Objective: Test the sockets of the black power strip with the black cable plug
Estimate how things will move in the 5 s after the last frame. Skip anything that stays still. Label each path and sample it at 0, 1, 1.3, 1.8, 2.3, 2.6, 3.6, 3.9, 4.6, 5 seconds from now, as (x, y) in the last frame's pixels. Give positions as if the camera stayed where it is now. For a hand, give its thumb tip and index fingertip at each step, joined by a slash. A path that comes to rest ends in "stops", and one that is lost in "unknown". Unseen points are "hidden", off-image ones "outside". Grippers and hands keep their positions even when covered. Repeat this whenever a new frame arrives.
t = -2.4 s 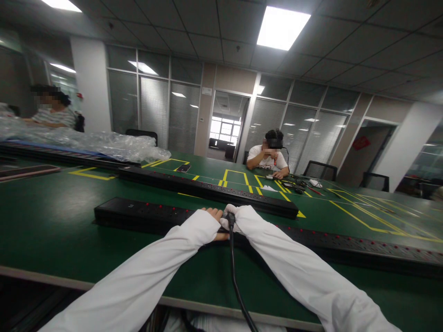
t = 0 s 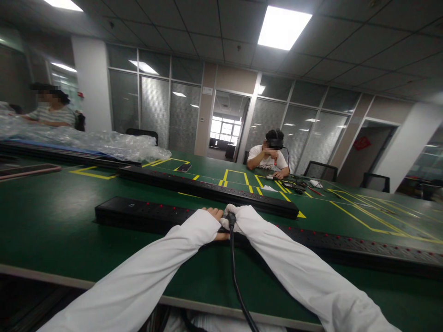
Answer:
black plug with cable: (231, 219) (231, 219) (231, 219) (231, 219) (231, 219) (231, 219) (232, 220) (234, 216) (254, 215) (252, 218)
right hand: (224, 223)/(228, 216) (224, 224)/(228, 215) (224, 224)/(228, 215) (223, 223)/(228, 215) (223, 223)/(228, 215) (223, 223)/(228, 216) (224, 222)/(228, 216) (226, 219)/(229, 214) (244, 214)/(247, 215) (242, 217)/(246, 215)

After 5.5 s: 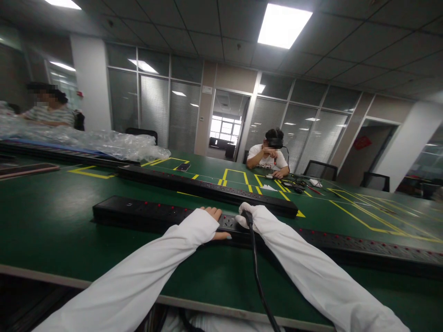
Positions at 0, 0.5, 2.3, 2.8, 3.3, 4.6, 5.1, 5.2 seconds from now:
black plug with cable: (248, 218) (244, 220) hidden (225, 220) stops
long black power strip with red indicators: (259, 235) (258, 235) (240, 235) (243, 234) stops

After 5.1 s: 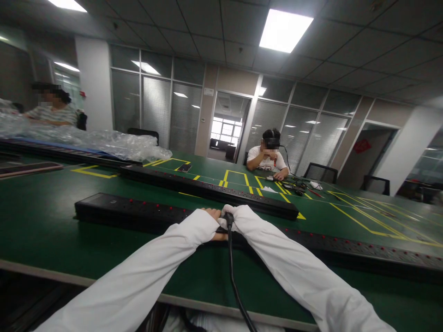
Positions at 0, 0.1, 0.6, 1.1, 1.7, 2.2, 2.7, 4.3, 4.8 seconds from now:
black plug with cable: (229, 219) (229, 219) (228, 219) (236, 216) (244, 211) (250, 215) (247, 218) (242, 223) (242, 222)

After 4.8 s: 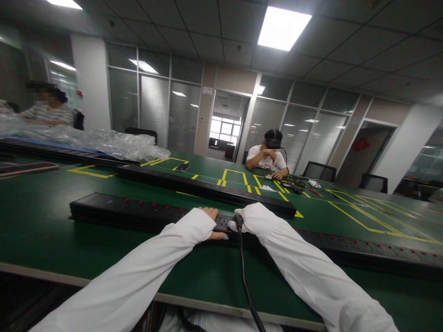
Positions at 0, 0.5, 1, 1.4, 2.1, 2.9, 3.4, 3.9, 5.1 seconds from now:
black plug with cable: (238, 220) (239, 222) (236, 221) (224, 220) stops
long black power strip with red indicators: (242, 233) (242, 234) (240, 233) (228, 231) stops
right hand: (232, 227)/(242, 221) (234, 226)/(241, 221) (229, 224)/(237, 218) (218, 222)/(223, 216) stops

